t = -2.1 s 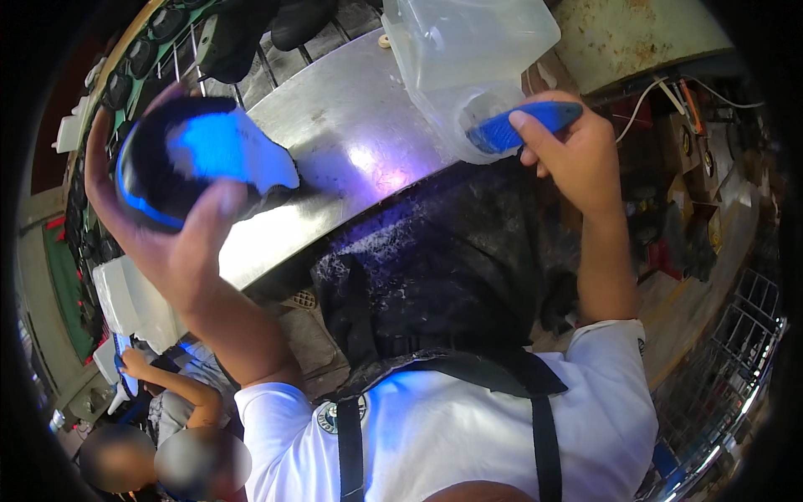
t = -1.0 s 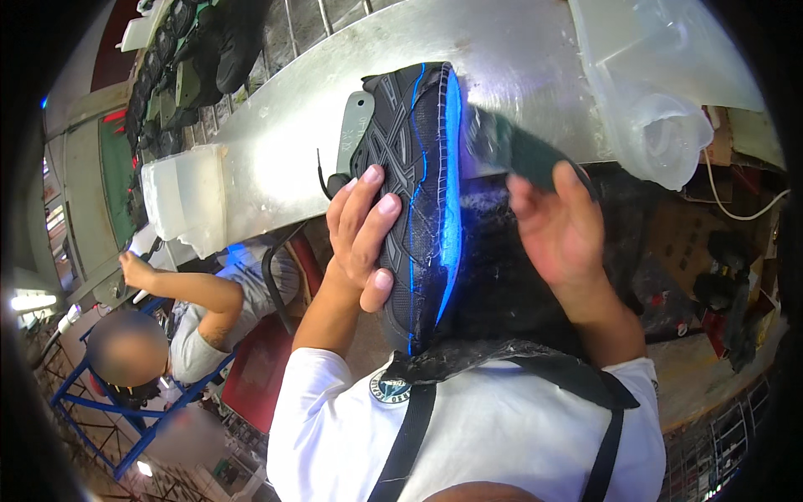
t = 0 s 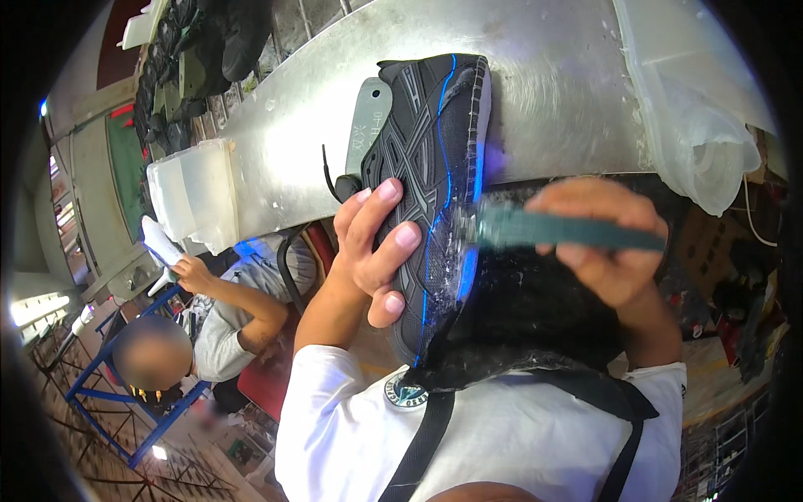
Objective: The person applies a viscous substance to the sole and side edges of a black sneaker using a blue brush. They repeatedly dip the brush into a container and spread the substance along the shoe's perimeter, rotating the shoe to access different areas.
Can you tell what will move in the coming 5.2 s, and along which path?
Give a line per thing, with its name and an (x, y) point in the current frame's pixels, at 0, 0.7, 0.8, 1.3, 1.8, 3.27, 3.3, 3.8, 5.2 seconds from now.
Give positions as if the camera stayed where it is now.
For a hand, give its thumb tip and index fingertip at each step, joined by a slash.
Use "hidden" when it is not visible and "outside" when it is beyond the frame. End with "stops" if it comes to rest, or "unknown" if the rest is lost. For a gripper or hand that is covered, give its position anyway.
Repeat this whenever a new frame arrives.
blue-green glue brush: (561, 230) (591, 106) (591, 116) (585, 207) (574, 291) (574, 421) (595, 400) (657, 338) hidden
black sneaker on a last: (429, 201) (426, 199) (426, 202) (430, 202) (434, 208) (458, 257) (460, 255) (458, 247) (568, 171)
left hand: (458, 247)/(396, 302) (436, 277)/(419, 310) (439, 275)/(418, 315) (442, 289)/(435, 297) (436, 268)/(433, 302) (445, 228)/(438, 233) (444, 226)/(436, 229) (449, 213)/(434, 200) (511, 170)/(561, 3)
right hand: (560, 251)/(554, 213) (569, 116)/(579, 82) (571, 129)/(576, 97) (572, 223)/(577, 194) (564, 298)/(571, 263) (581, 434)/(585, 395) (600, 433)/(596, 390) (655, 364)/(662, 314) unknown

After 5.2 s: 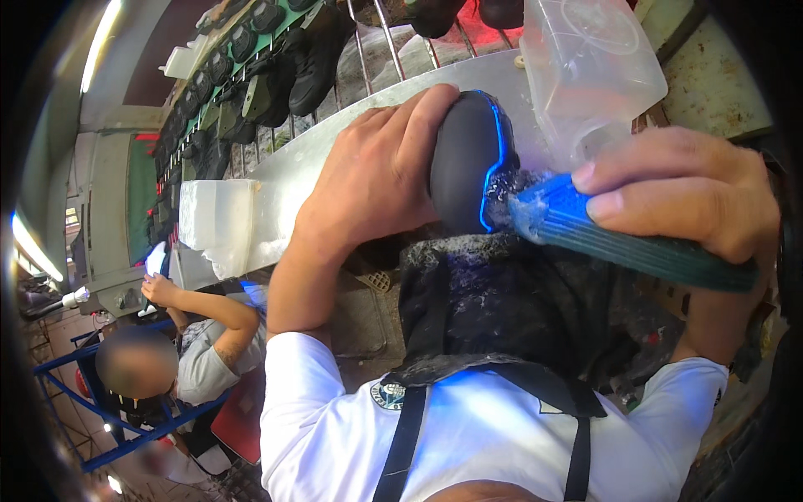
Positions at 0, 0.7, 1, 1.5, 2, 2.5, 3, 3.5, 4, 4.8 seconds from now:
blue-green glue brush: (621, 236) (586, 83) (527, 163) (548, 64) (534, 110) (501, 137) (507, 162) (500, 134) (511, 93) (657, 141)
black sneaker on a last: (474, 163) (432, 117) (408, 107) (414, 106) (404, 127) (401, 137) (401, 140) (397, 134) (396, 114) (346, 138)
left hand: (451, 175)/(456, 91) (427, 190)/(433, 60) (411, 192)/(417, 77) (393, 191)/(415, 87) (402, 171)/(429, 77) (402, 141)/(407, 40) (418, 135)/(406, 34) (422, 147)/(397, 39) (407, 157)/(385, 64) (384, 222)/(361, 151)
right hand: (618, 251)/(617, 209) (619, 133)/(573, 55) (544, 184)/(511, 147) (590, 94)/(532, 28) (561, 119)/(513, 84) (515, 150)/(490, 122) (517, 169)/(498, 143) (497, 147)/(490, 112) (510, 107)/(495, 90) (682, 141)/(667, 118)

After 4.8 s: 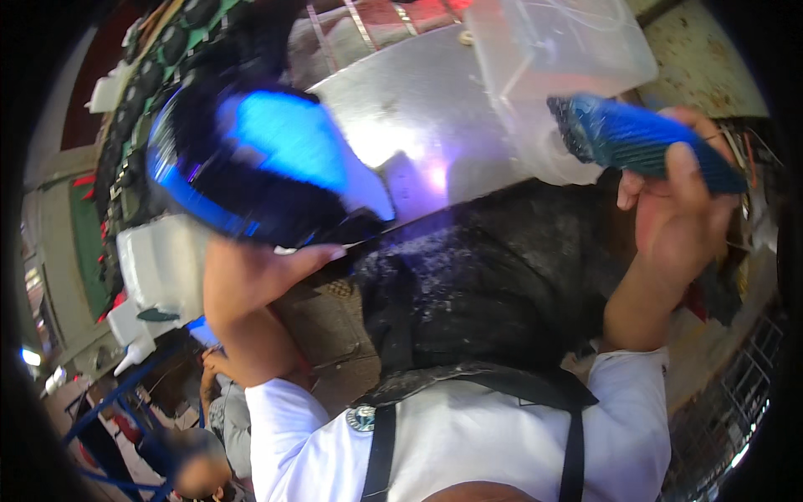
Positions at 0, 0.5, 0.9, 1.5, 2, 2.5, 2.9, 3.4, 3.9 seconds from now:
blue-green glue brush: (646, 141) (598, 156) (590, 197) (535, 230) (522, 273) (534, 244) (533, 278) (548, 294) (590, 303)
black sneaker on a last: (263, 166) (258, 223) (327, 192) (367, 232) (366, 231) (372, 221) (375, 235) (374, 249) (368, 236)
left hand: (324, 253)/(284, 178) (325, 266)/(305, 248) (297, 243)/(270, 124) (314, 266)/(348, 134) (324, 251)/(337, 118) (335, 240)/(336, 112) (339, 224)/(336, 117) (330, 214)/(347, 131) (298, 180)/(340, 156)
right hand: (679, 145)/(657, 113) (596, 166)/(593, 137) (609, 178)/(593, 167) (556, 268)/(532, 212) (528, 298)/(521, 251) (535, 273)/(536, 230) (542, 302)/(523, 255) (555, 331)/(531, 279) (597, 315)/(582, 273)

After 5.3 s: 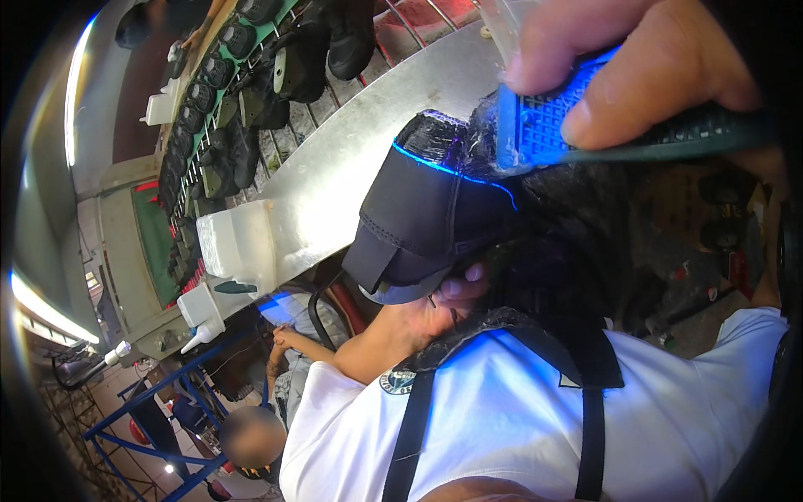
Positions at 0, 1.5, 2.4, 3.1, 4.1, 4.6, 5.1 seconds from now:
blue-green glue brush: (615, 119) (494, 85) (571, 132) (569, 163) (669, 109) (671, 121) (638, 44)
black sneaker on a last: (433, 207) (423, 230) (429, 210) (425, 216) (307, 38) outside outside
left hand: (434, 223)/(472, 232) (421, 208)/(467, 214) (452, 220)/(482, 235) (457, 215)/(495, 217) (348, 44)/(328, 15) outside outside
right hand: (561, 111)/(542, 105) (541, 69)/(482, 40) (593, 164)/(543, 106) (587, 187)/(559, 144) (672, 124)/(663, 93) (675, 141)/(664, 107) (675, 67)/(642, 40)

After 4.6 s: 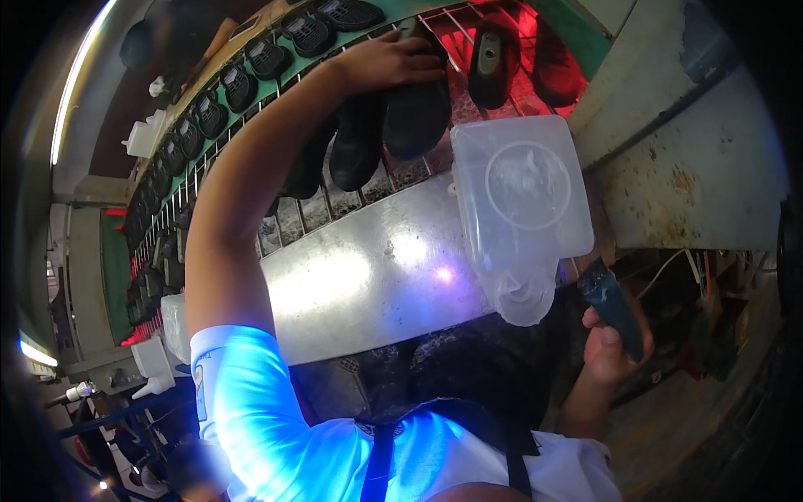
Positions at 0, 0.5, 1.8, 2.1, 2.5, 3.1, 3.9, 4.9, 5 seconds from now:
blue-green glue brush: (612, 309) (603, 258) (519, 129) (517, 132) (518, 136) (552, 156) (536, 155) (530, 266) (555, 322)
black sneaker on a last: (417, 98) (423, 104) (388, 115) stops
black sneaker on a last: hidden hidden (259, 184) (259, 184) (259, 184) (259, 184) hidden (276, 293) (284, 289)
left hand: (408, 73)/(443, 68) (414, 83)/(460, 61) (429, 290)/(401, 244) (421, 293)/(399, 251) (419, 295)/(398, 256) (415, 299)/(408, 269) (300, 129)/(272, 96) (295, 329)/(251, 281) (295, 356)/(234, 285)
right hand: (609, 333)/(612, 288) (628, 294)/(609, 248) (546, 99)/(525, 132) (538, 102)/(523, 129) (540, 109)/(523, 138) (590, 126)/(575, 147) (556, 126)/(541, 163) (570, 247)/(545, 244) (572, 308)/(561, 299)

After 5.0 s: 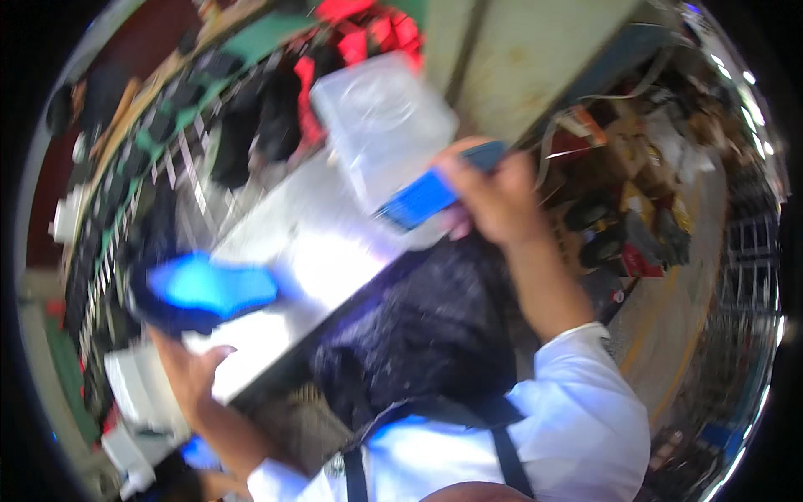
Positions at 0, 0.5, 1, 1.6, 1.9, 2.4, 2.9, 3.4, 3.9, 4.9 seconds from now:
blue-green glue brush: (439, 186) (447, 211) (450, 209) (476, 240) (335, 277) (351, 296) (349, 298) (335, 264) (343, 286) (369, 342)
black sneaker on a last: (203, 291) (191, 309) (188, 317) (289, 347) (298, 351) (297, 354) (297, 351) (293, 348) (293, 347) (298, 342)
left hand: (224, 345)/(157, 294) (240, 339)/(195, 311) (246, 331)/(181, 297) (279, 381)/(234, 354) (320, 359)/(275, 385) (318, 370)/(273, 396) (320, 372)/(281, 402) (323, 380)/(283, 395) (323, 387)/(290, 394) (314, 373)/(300, 385)
right hand: (443, 161)/(435, 167) (436, 212)/(440, 200) (443, 210)/(440, 197) (493, 226)/(478, 223) (365, 271)/(340, 274) (358, 309)/(343, 289) (353, 308)/(346, 297) (333, 274)/(324, 258) (342, 294)/(331, 280) (369, 350)/(354, 331)

